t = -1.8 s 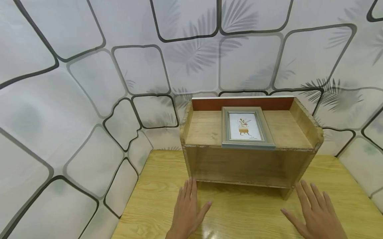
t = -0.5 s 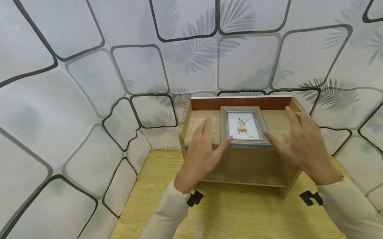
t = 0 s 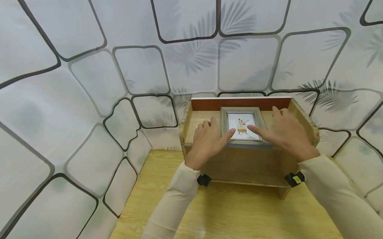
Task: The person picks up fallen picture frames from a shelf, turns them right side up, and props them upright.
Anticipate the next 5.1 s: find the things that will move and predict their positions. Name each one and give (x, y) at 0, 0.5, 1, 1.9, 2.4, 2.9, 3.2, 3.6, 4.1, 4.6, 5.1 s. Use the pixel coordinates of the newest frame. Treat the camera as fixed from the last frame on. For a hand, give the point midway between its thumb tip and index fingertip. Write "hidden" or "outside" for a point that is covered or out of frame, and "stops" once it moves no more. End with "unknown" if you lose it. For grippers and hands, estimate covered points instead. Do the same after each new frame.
gray picture frame with plant print: (243, 127) (243, 127) (243, 127) (243, 121) (244, 112) (246, 101) (247, 98) (250, 100) (252, 101) stops
left hand: (224, 127) (226, 132) (226, 136) (225, 131) (227, 121) (228, 108) (229, 106) (230, 109) (229, 112) (228, 106) (228, 107)
right hand: (262, 118) (256, 131) (255, 133) (253, 126) (257, 114) (260, 104) (262, 101) (263, 103) (264, 105) (266, 106) (245, 80)

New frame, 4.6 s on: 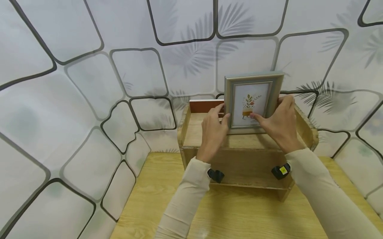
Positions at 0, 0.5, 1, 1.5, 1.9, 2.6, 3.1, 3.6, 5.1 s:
gray picture frame with plant print: (251, 104) (251, 105) (251, 104) (247, 102) (246, 101) (244, 102) (243, 101) (243, 101) (231, 103)
left hand: (226, 108) (227, 109) (227, 111) (229, 115) (232, 116) (235, 116) (233, 118) (233, 121) (215, 120)
right hand: (264, 107) (243, 82) (232, 84) (232, 85) (234, 86) (236, 86) (237, 87) unknown

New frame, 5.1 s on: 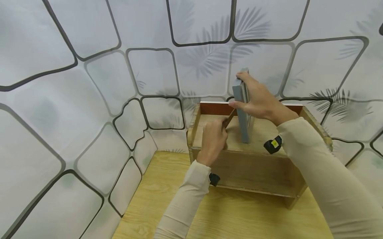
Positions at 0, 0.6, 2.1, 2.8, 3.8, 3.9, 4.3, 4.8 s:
gray picture frame with plant print: (244, 106) (242, 107) (242, 107) (247, 106) (254, 106) (255, 106) (257, 106) (258, 106)
left hand: (226, 123) (225, 123) (243, 122) (238, 123) (237, 115) (236, 114) stops

